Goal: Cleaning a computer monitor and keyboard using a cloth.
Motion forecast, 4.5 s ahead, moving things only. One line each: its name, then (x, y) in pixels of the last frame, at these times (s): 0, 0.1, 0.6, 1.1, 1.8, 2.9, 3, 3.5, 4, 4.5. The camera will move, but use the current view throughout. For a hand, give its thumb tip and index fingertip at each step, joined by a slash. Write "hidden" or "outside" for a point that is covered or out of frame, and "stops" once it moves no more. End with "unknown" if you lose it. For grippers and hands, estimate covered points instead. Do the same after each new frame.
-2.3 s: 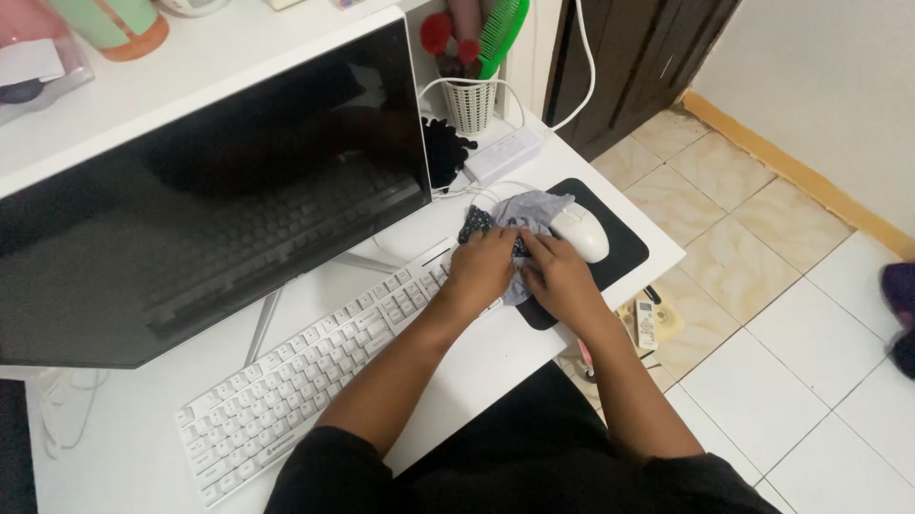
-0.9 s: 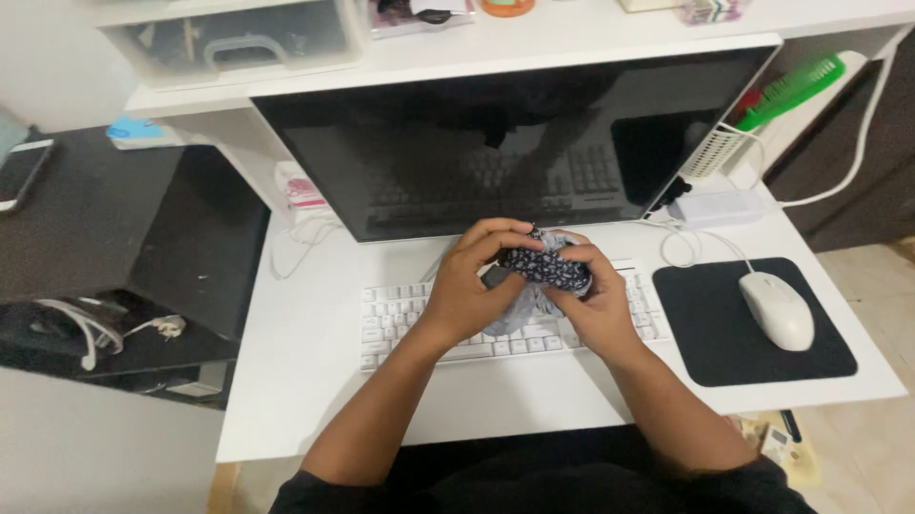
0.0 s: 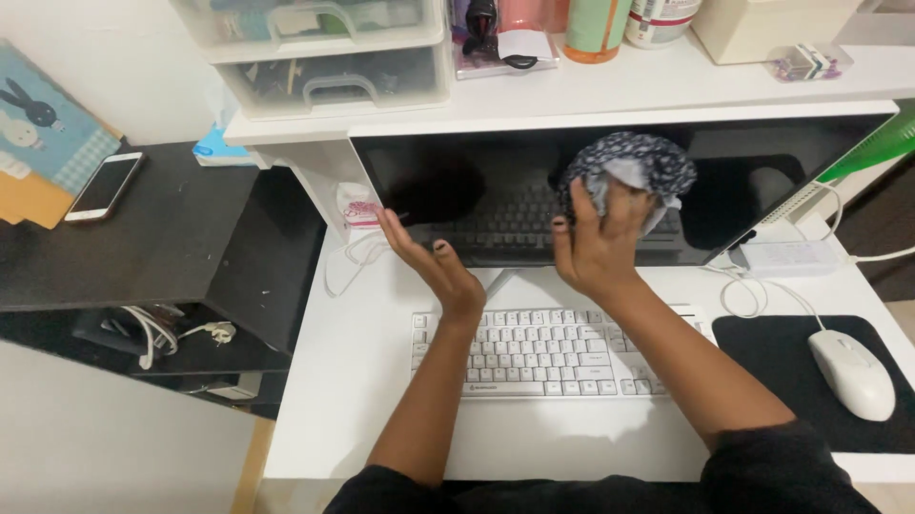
dark floral cloth: (629, 174) (596, 178) (470, 172) (463, 239) (455, 153) (444, 192) (452, 183) (631, 164) (806, 161) (690, 181)
left hand: (437, 235)/(388, 209) (428, 245)/(383, 219) (409, 286)/(384, 230) (403, 291)/(369, 235) (399, 292)/(370, 233) (434, 254)/(400, 233) (454, 251)/(412, 223) (481, 250)/(415, 221) (471, 244)/(410, 223) (457, 246)/(407, 226)
right hand: (557, 223)/(572, 183) (526, 229)/(530, 186) (438, 213)/(403, 192) (469, 266)/(453, 265) (429, 190)/(399, 176) (431, 223)/(393, 204) (430, 251)/(401, 200) (591, 205)/(566, 181) (724, 187)/(751, 177) (628, 208)/(640, 192)

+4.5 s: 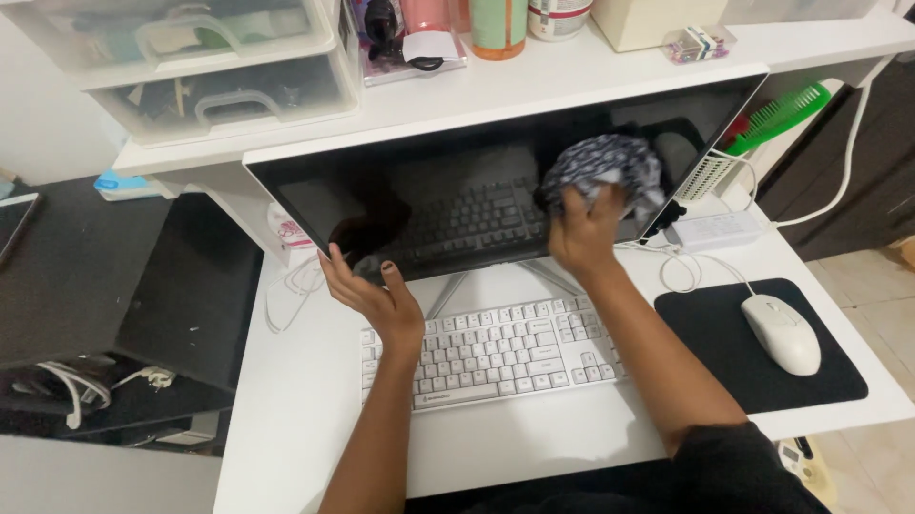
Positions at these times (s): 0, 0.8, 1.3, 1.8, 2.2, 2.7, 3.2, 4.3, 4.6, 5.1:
dark floral cloth: (603, 173) (569, 204) (545, 172) (510, 242) (639, 184) (536, 243) (696, 177) (510, 222) (600, 200) (504, 236)
left hand: (389, 261)/(335, 247) (386, 264)/(334, 245) (376, 256)/(328, 247) (384, 265)/(335, 249) (375, 269)/(334, 251) (425, 263)/(345, 248) (430, 274)/(367, 245) (421, 279)/(367, 242) (418, 272)/(356, 249) (408, 270)/(347, 250)
right hand: (552, 204)/(560, 188) (547, 244)/(529, 228) (506, 219)/(487, 194) (519, 272)/(486, 266) (585, 218)/(593, 193) (538, 281)/(517, 274) (662, 218)/(655, 208) (511, 258)/(494, 245) (576, 244)/(565, 225) (509, 259)/(490, 260)

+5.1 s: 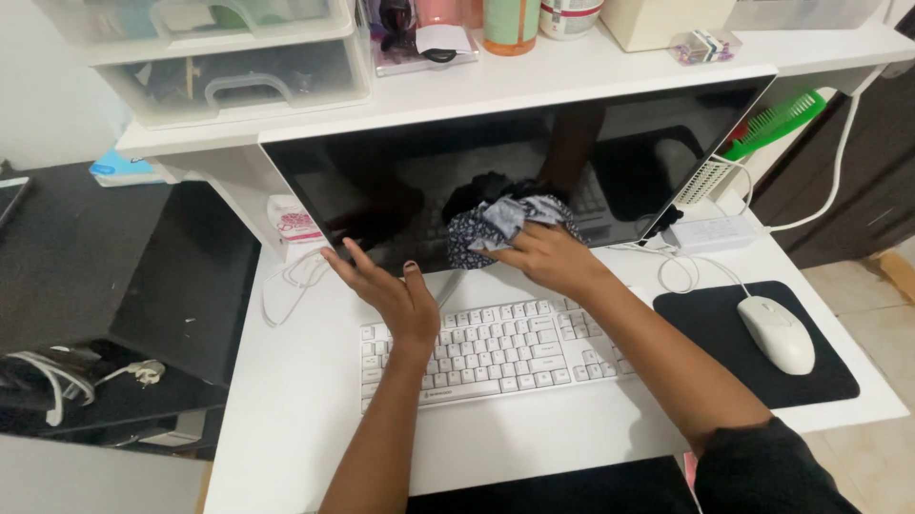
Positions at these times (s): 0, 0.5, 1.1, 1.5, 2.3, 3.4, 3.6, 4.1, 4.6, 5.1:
dark floral cloth: (505, 228) (418, 181) (360, 203) (348, 241) (342, 148) (297, 165) (291, 176) (287, 77) (429, 121) (748, 69)
left hand: (409, 260)/(349, 238) (330, 288)/(314, 242) (326, 299)/(311, 260) (317, 293)/(300, 272) (369, 276)/(341, 256) (371, 270)/(332, 254) (368, 271)/(332, 251) (368, 273)/(337, 252) (377, 273)/(336, 255) (369, 275)/(327, 259)
right hand: (510, 251)/(490, 252) (418, 227)/(388, 212) (352, 239)/(344, 236) (304, 250)/(316, 254) (313, 171)/(281, 121) (254, 168)/(242, 145) (219, 199)/(258, 178) (297, 47)/(301, 18) (418, 158)/(395, 123) (714, 85)/(714, 74)

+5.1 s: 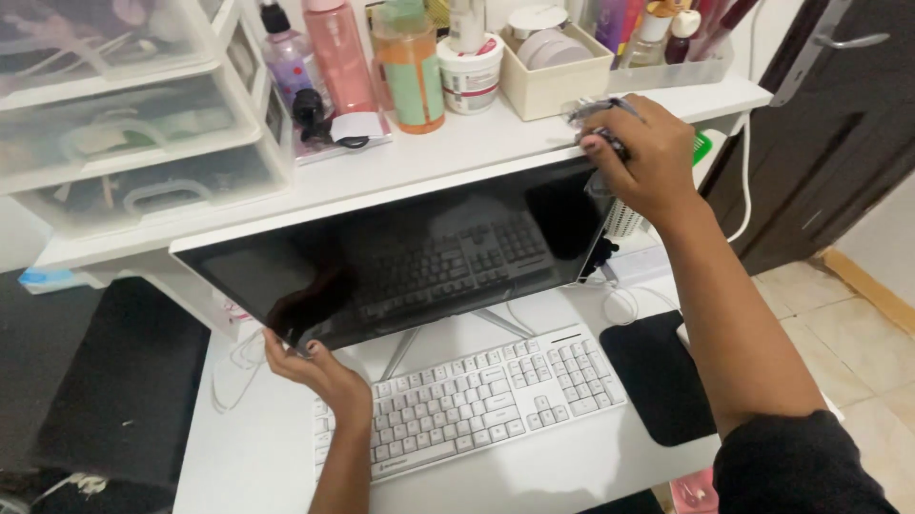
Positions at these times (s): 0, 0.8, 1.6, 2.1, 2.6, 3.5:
dark floral cloth: (603, 126) (566, 293) (572, 281) (632, 190) (424, 295) (399, 336)
left hand: (311, 339)/(270, 328) (311, 343)/(275, 329) (314, 334)/(279, 323) (311, 336)/(277, 326) (285, 372)/(273, 325) (303, 329)/(291, 319)
right hand: (578, 141)/(581, 131) (593, 261)/(584, 249) (535, 280)/(561, 264) (561, 216)/(581, 188) (417, 311)/(425, 318) (411, 337)/(416, 341)

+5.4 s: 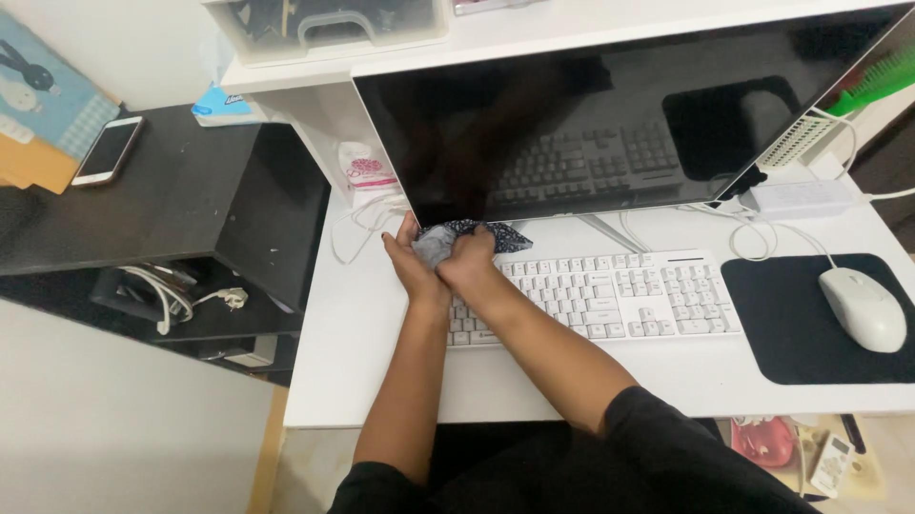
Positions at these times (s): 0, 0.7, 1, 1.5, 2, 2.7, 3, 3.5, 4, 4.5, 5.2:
dark floral cloth: (465, 240) (743, 211) (787, 189) (806, 217) (799, 245) (591, 277) (434, 301) (526, 284) (435, 294) (539, 232) (666, 278)
white computer monitor: (593, 131) (593, 131) (577, 129) (607, 186) (598, 299) (594, 318) (596, 317) (590, 315) (591, 323) (603, 315) (606, 313)
left hand: (383, 231)/(409, 204) (563, 91)/(532, 27) (550, 84)/(538, 42) (577, 182)/(552, 149) (573, 357)/(577, 354) (579, 386)/(580, 379) (583, 382)/(582, 381) (595, 395)/(585, 384) (568, 397)/(553, 359) (583, 403)/(563, 386) (584, 402)/(559, 380)
right hand: (443, 259)/(458, 264) (805, 196)/(793, 170) (856, 180)/(844, 151) outside/(877, 155) (877, 250)/(848, 253) (635, 345)/(642, 331) (482, 353)/(500, 331) (567, 332)/(582, 322) (418, 311)/(448, 308) (536, 249)/(546, 263) (749, 309)/(716, 325)

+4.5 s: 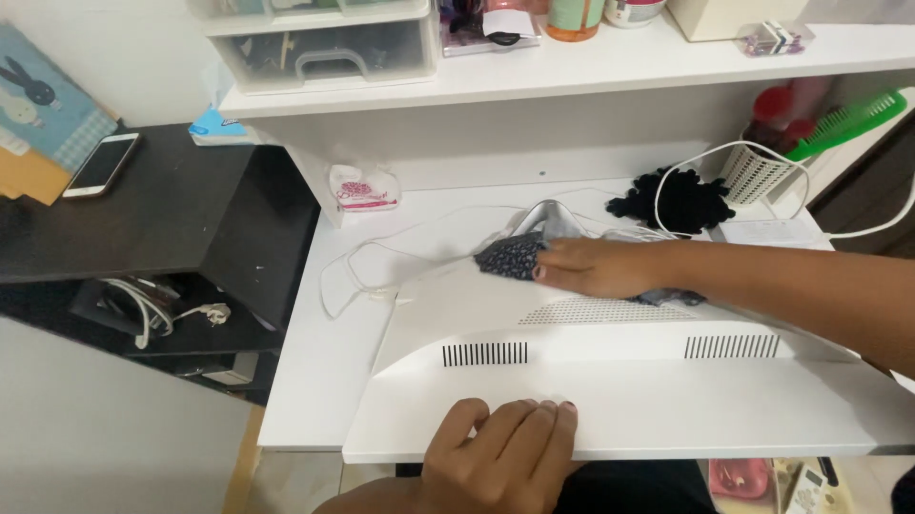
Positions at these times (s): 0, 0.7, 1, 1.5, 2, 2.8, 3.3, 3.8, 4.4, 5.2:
dark floral cloth: (543, 257) (667, 308) (515, 302) (642, 246) (599, 249) (510, 264) (394, 300) (501, 315) (696, 265) (725, 305)
white computer monitor: (608, 343) (609, 341) (607, 344) (601, 337) (608, 333) (607, 331) (605, 339) (604, 344) (593, 332) (580, 330)
left hand: (588, 431)/(568, 413) (589, 430)/(563, 407) (593, 431)/(565, 401) (572, 446)/(550, 411) (588, 435)/(563, 406) (579, 405)/(571, 412) (575, 406)/(567, 413) (598, 417)/(574, 394) (555, 438)/(540, 388) (542, 431)/(523, 390)
right hand: (540, 274)/(549, 288) (748, 342)/(716, 356) (566, 346)/(573, 343) (692, 266)/(660, 256) (589, 275)/(603, 288) (454, 263)/(468, 265) (412, 314)/(396, 318) (586, 367)/(558, 378) (773, 310)/(733, 303) (841, 302)/(776, 305)

